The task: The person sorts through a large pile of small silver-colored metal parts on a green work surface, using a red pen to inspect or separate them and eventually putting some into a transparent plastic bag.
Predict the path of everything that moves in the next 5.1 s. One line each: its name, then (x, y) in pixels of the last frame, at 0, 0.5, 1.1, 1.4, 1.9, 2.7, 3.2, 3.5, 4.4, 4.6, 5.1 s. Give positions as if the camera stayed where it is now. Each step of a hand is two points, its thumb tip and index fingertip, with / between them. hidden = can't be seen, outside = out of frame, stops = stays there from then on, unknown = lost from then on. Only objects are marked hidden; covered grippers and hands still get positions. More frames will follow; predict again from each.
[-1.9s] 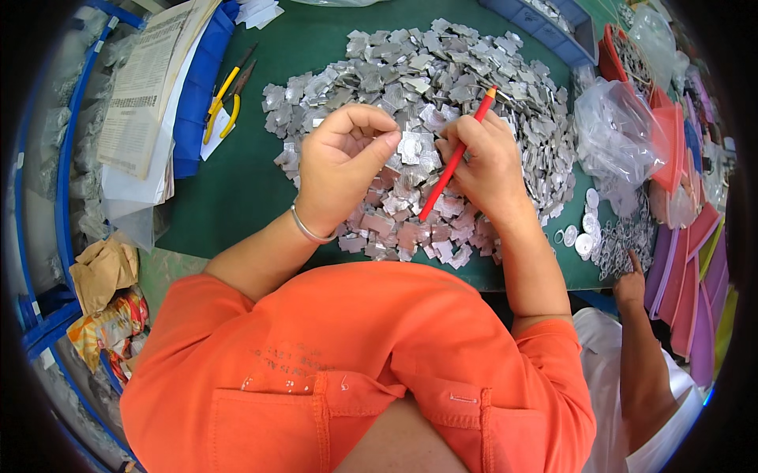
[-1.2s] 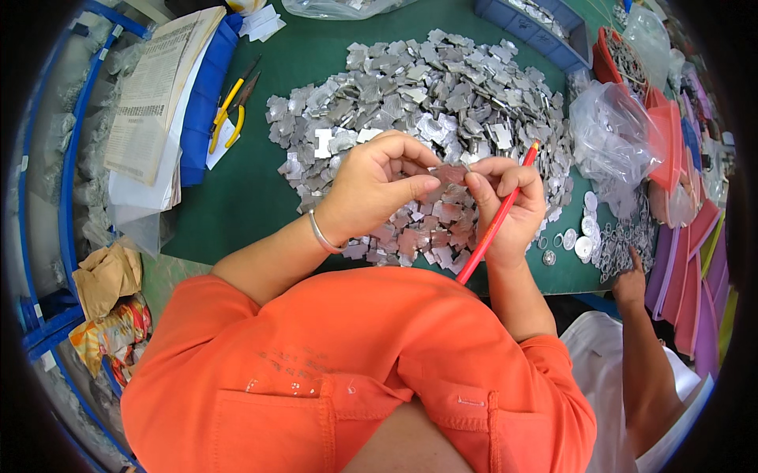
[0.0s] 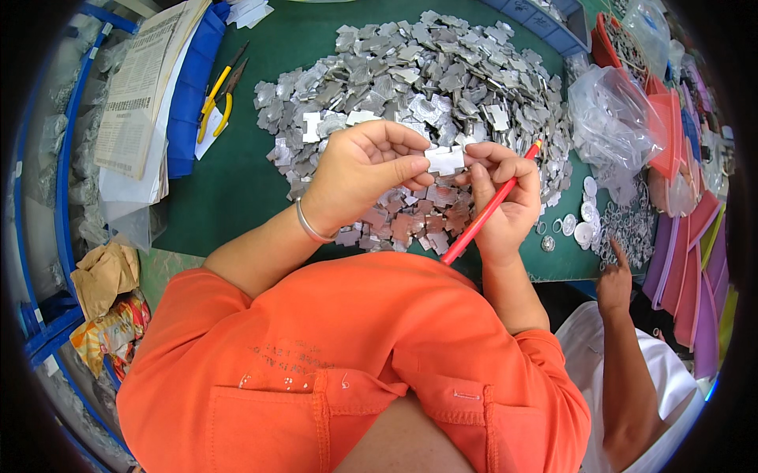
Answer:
red pen: (493, 205) (489, 209) (482, 215) (483, 203) (485, 201) (620, 133) (488, 175) (491, 194) (490, 202) (487, 202) (632, 134)
small silver metal plate: (445, 160) (445, 167) (437, 175) (443, 167) (447, 166) hidden hidden hidden hidden hidden hidden
small silver metal plate: hidden hidden hidden hidden hidden hidden (455, 133) (448, 150) (452, 156) (451, 159) hidden
left hand: (422, 161)/(424, 145) (419, 167)/(422, 155) (428, 175)/(435, 163) (435, 179)/(435, 163) (426, 165)/(432, 161) (407, 114)/(414, 98) (433, 138)/(436, 127) (428, 147)/(434, 139) (428, 143)/(438, 144) (434, 151)/(440, 146) (370, 96)/(375, 86)
right hand: (474, 166)/(495, 176) (466, 173)/(493, 183) (452, 180)/(484, 190) (458, 171)/(484, 174) (460, 175)/(481, 184) (619, 112)/(625, 125) (461, 151)/(491, 156) (456, 165)/(485, 178) (464, 172)/(492, 184) (457, 174)/(487, 183) (635, 115)/(641, 129)

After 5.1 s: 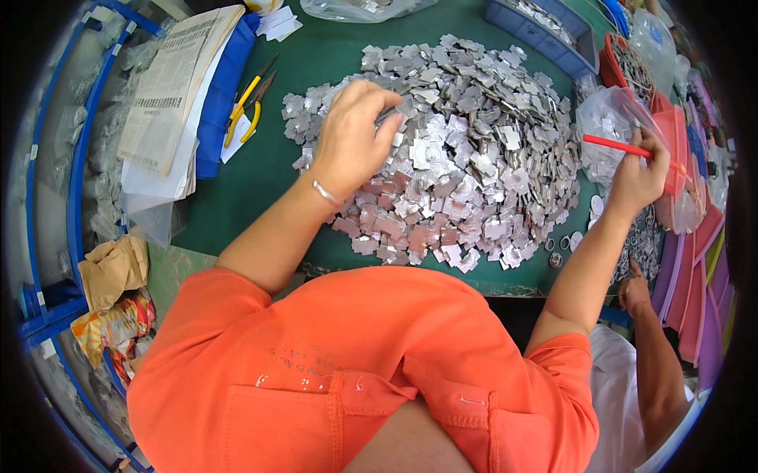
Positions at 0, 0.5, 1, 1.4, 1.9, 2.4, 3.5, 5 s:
red pen: (634, 150) (489, 209) (493, 243) (501, 265) (490, 255) (488, 254) (557, 182) (501, 235)
small silver metal plate: hidden (454, 169) (461, 205) (455, 225) (455, 221) (459, 219) hidden hidden
left hand: (393, 115)/(397, 106) (442, 171)/(437, 159) (444, 212)/(441, 194) (427, 223)/(436, 226) (443, 235)/(445, 210) (445, 230)/(449, 212) (424, 166)/(420, 138) (439, 192)/(438, 153)
right hand: (636, 132)/(642, 145) (462, 185)/(488, 188) (481, 207)/(503, 215) (481, 224)/(498, 224) (474, 223)/(491, 222) (475, 223)/(493, 227) (553, 149)/(565, 166) (492, 193)/(504, 200)

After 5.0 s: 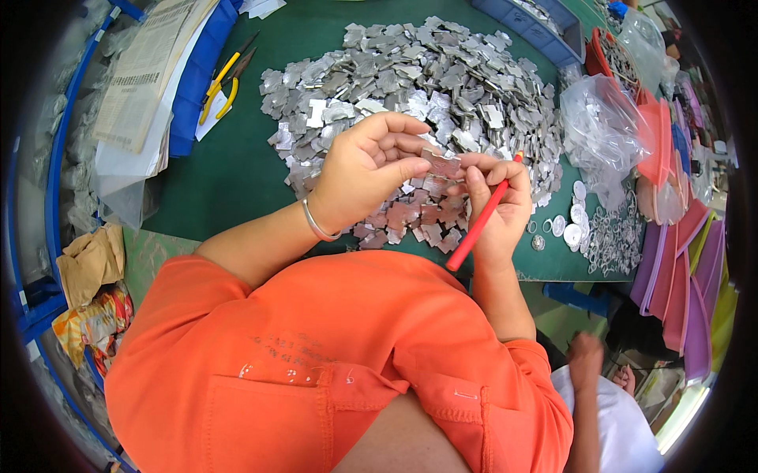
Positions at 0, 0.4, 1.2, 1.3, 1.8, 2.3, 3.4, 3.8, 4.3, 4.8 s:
red pen: (486, 213) (492, 211) (622, 146) (612, 149) (441, 166) (466, 187) (539, 197) (486, 205) (484, 209) (479, 208)
small silver metal plate: hidden hidden hidden hidden (397, 114) (431, 145) (434, 155) (448, 155) (444, 159) (435, 153)
left hand: (421, 166)/(421, 126) (417, 168)/(420, 130) (337, 101)/(337, 88) (357, 113)/(348, 97) (392, 121)/(391, 99) (415, 154)/(422, 130) (417, 171)/(425, 142) (425, 156)/(429, 134) (422, 153)/(428, 140) (435, 161)/(436, 137)
right hand: (477, 169)/(489, 177) (466, 167)/(488, 169) (621, 125)/(628, 138) (610, 124)/(617, 137) (420, 151)/(439, 141) (444, 164)/(469, 167) (490, 157)/(491, 161) (457, 170)/(483, 170) (458, 173)/(483, 171) (450, 170)/(476, 166)

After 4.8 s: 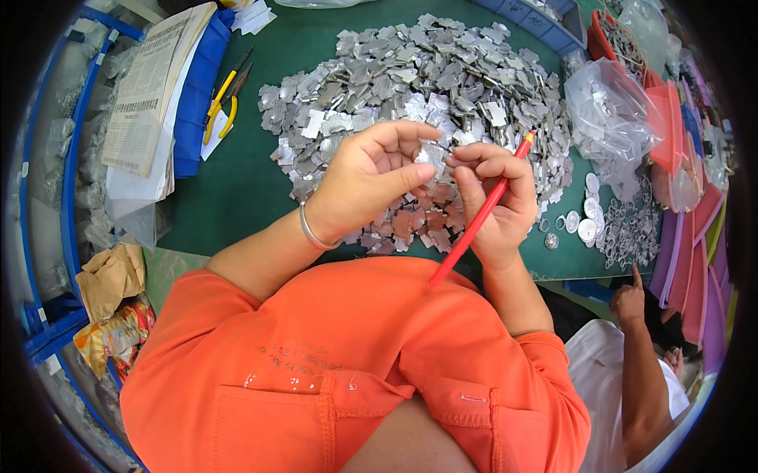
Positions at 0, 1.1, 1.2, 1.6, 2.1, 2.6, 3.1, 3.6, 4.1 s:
red pen: (483, 213) (476, 207) (473, 210) (498, 217) (489, 214) (471, 196) (478, 201) (488, 209) (481, 209)
small silver metal plate: hidden hidden hidden hidden hidden (426, 127) (447, 152) (449, 151) (447, 161)
left hand: (433, 169)/(434, 142) (424, 176)/(430, 153) (425, 177)/(430, 155) outside (391, 105)/(388, 77) (422, 120)/(426, 107) (428, 145)/(434, 135) (428, 158)/(433, 134) (430, 147)/(438, 149)
right hand: (451, 176)/(478, 169) (452, 175)/(466, 167) (453, 175)/(468, 171) (487, 170)/(495, 162) (475, 170)/(482, 165) (448, 169)/(470, 151) (457, 175)/(486, 167) (465, 171)/(494, 167) (459, 174)/(487, 181)

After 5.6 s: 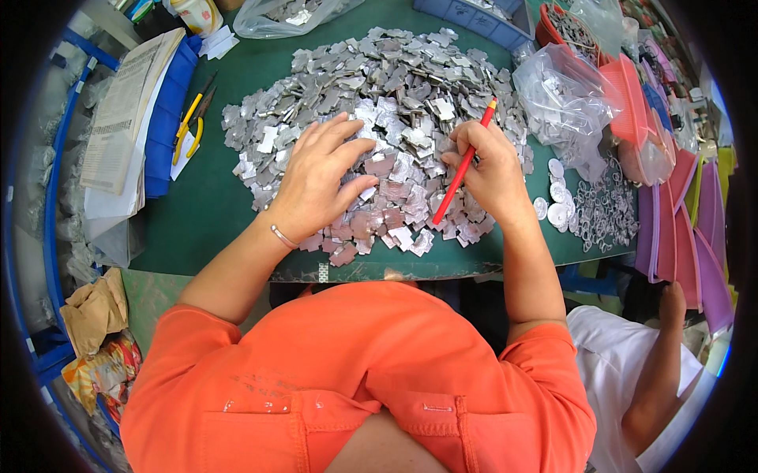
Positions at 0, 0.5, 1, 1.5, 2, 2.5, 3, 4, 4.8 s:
red pen: (464, 163) (451, 211) (456, 212) (487, 216) (456, 213) (449, 188) (456, 189) (437, 197) (470, 197)
small silver metal plate: hidden (417, 162) (421, 171) (418, 173) (417, 175) (403, 150) (398, 149) (397, 155) hidden
left hand: (366, 177)/(368, 143) (411, 176)/(412, 151) (399, 180)/(399, 156) (399, 178)/(405, 168) (399, 185)/(400, 173) (389, 156)/(389, 146) (391, 159)/(388, 146) (391, 165)/(392, 150) (356, 90)/(345, 78)
right hand: (453, 155)/(470, 149) (424, 185)/(454, 191) (427, 185)/(455, 187) (473, 177)/(479, 160) (422, 184)/(439, 179) (413, 156)/(431, 150) (441, 149)/(447, 120) (412, 159)/(417, 152) (451, 147)/(458, 144)

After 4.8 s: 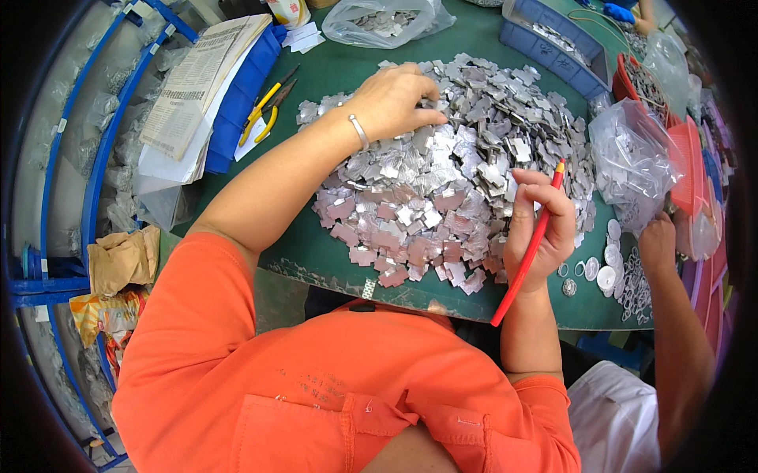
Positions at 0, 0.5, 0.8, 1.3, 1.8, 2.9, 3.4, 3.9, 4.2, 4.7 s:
red pen: (533, 246) (513, 239) (517, 245) (521, 238) (509, 243) (536, 239) (508, 247) (650, 169) (513, 211) (519, 226)
small silver metal plate: hidden (483, 180) (473, 186) (475, 175) (473, 188) (475, 189) (467, 187) hidden hidden hidden
left hand: (438, 114)/(429, 99) (471, 177)/(468, 175) (458, 169)/(463, 175) (460, 190)/(464, 167) (462, 185)/(466, 173) (456, 187)/(457, 167) (457, 195)/(459, 183) (440, 169)/(448, 155) (442, 172)/(449, 157) (453, 182)/(460, 159)
right hand: (524, 191)/(532, 189) (486, 191)/(509, 184) (486, 198)/(513, 201) (490, 195)/(514, 184) (489, 199)/(510, 199) (511, 186)/(521, 178) (481, 198)/(503, 198) (646, 137)/(652, 142) (492, 182)/(511, 171) (491, 189)/(509, 184)

